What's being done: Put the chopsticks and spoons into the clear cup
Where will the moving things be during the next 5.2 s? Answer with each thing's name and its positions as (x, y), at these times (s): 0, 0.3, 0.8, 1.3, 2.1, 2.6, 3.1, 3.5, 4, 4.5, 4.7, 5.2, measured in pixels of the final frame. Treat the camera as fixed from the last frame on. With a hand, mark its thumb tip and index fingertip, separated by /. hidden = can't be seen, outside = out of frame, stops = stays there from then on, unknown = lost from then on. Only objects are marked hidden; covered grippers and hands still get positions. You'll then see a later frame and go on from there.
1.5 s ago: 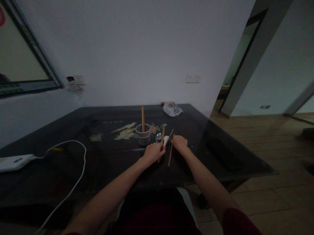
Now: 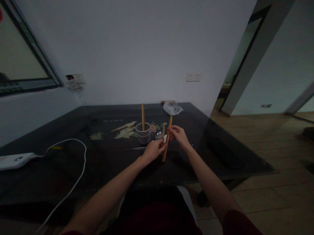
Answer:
pair of wooden chopsticks: (168, 138) (168, 137) (167, 135) (168, 135) (166, 133) (166, 134) (164, 135) (156, 129) (131, 100) (136, 112) (138, 115) (140, 119)
left hand: (166, 145)/(165, 147) (168, 145)/(167, 147) (168, 143)/(168, 143) (167, 144)/(168, 144) (164, 135)/(163, 133) (167, 131)/(167, 130) (166, 131)/(166, 131) (155, 122)/(156, 123) (130, 92)/(130, 93) (136, 105)/(136, 106) (138, 108)/(137, 110) (140, 114)/(140, 116)
right hand: (169, 129)/(169, 129) (169, 129)/(169, 130) (167, 131)/(167, 131) (166, 135)/(167, 135) (165, 137)/(166, 139) (165, 138)/(166, 139) (163, 138)/(165, 139) (165, 134)/(163, 133) (154, 135)/(154, 129) (143, 139)/(146, 124) stops

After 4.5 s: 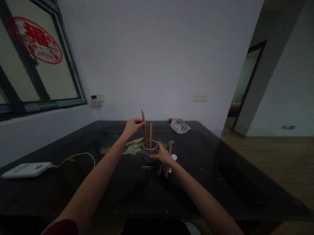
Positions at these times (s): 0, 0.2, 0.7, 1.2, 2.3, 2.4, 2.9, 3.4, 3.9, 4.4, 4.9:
pair of wooden chopsticks: (145, 130) (146, 133) (148, 136) stops
left hand: (145, 123)/(145, 124) (147, 126)/(146, 128) (148, 132)/(148, 133) (149, 132)/(148, 134) (150, 133)/(149, 135) (150, 133)/(149, 135) (150, 133)/(149, 136) (142, 138)/(142, 138) (143, 144)/(145, 144) (143, 144)/(145, 146) (135, 140)/(136, 138)
right hand: (149, 157)/(153, 142) (148, 159)/(152, 143) (148, 157)/(153, 144) (148, 156)/(152, 144) (149, 157)/(153, 145) (149, 157)/(153, 144) (148, 156)/(152, 144) (149, 157)/(153, 143) (149, 159)/(153, 144) (149, 159)/(153, 144) (163, 154)/(164, 145)

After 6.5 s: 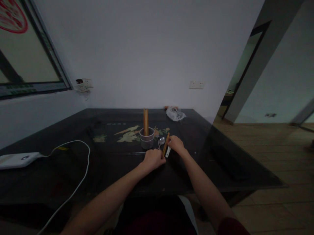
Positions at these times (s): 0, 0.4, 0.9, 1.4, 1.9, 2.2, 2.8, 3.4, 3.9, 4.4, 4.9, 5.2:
pair of wooden chopsticks: (165, 146) (166, 144) (168, 137) (169, 134) (163, 135) (163, 137) stops
left hand: (164, 158)/(160, 158) (164, 154)/(161, 157) (165, 154)/(161, 155) (168, 156)/(163, 155) (165, 146)/(166, 145) (165, 145)/(166, 145) (165, 147)/(166, 147) (165, 147)/(164, 148) (165, 147)/(166, 148) (159, 140)/(159, 139) (149, 141)/(142, 130) (150, 143)/(144, 133)
right hand: (168, 142)/(168, 142) (166, 140)/(169, 142) (167, 134)/(167, 134) (168, 127)/(168, 126) (162, 134)/(161, 132) (162, 135)/(160, 133) (164, 136)/(163, 135) (164, 136)/(163, 133) (164, 135)/(163, 134) (165, 133)/(166, 134) stops

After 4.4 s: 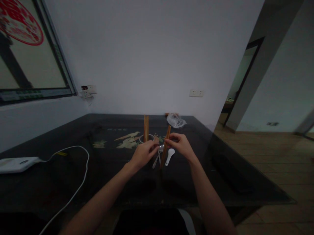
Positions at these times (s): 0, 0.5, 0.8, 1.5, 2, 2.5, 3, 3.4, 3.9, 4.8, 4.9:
pair of wooden chopsticks: (166, 145) (165, 146) (165, 146) (161, 118) (152, 124) (151, 129) (150, 130) stops
left hand: (159, 147)/(160, 146) (149, 148)/(142, 136) (150, 150)/(145, 140) stops
right hand: (165, 140)/(166, 142) (165, 140)/(166, 140) (165, 139)/(166, 140) (164, 111)/(164, 112) (151, 117)/(152, 117) (150, 123)/(151, 124) (150, 125)/(151, 126) stops

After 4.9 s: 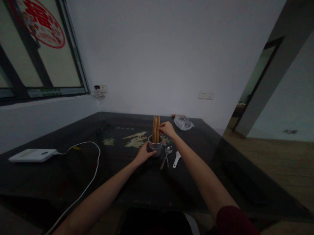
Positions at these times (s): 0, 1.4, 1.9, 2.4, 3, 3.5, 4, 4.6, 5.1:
left hand: (157, 151)/(153, 142) (157, 152)/(153, 142) (157, 151)/(153, 142) (157, 152)/(153, 141) (158, 152)/(153, 139) (145, 137)/(145, 132) (175, 158)/(174, 158) (181, 157)/(175, 153) (179, 159)/(175, 156)
right hand: (156, 129)/(158, 129) (157, 129)/(157, 129) (157, 129)/(157, 129) (172, 137)/(172, 137) (177, 147)/(178, 149) (178, 147)/(178, 149) (181, 147)/(180, 149) (182, 153)/(183, 155) (184, 152)/(184, 155)

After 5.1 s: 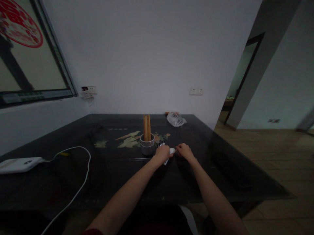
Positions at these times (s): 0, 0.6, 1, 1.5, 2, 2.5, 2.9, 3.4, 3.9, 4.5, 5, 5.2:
white soup spoon: (171, 153) (165, 147) (165, 147) (162, 142) (161, 141) (156, 136) (142, 130) (146, 134) (146, 135) (146, 138) stops
left hand: (172, 155)/(168, 152) (166, 148)/(165, 153) (165, 147)/(165, 152) (163, 141)/(163, 145) (159, 139)/(158, 143) (153, 134)/(152, 139) (140, 129)/(142, 132) (145, 135)/(144, 139) (144, 137)/(143, 139) (144, 137)/(143, 140) (143, 136)/(142, 133) (142, 135)/(143, 131)
right hand: (176, 147)/(176, 151) (164, 149)/(165, 154) (166, 147)/(167, 152) (164, 149)/(163, 151) (161, 149)/(163, 153) (163, 146)/(162, 147) (154, 145)/(156, 137) (145, 149)/(149, 136) stops

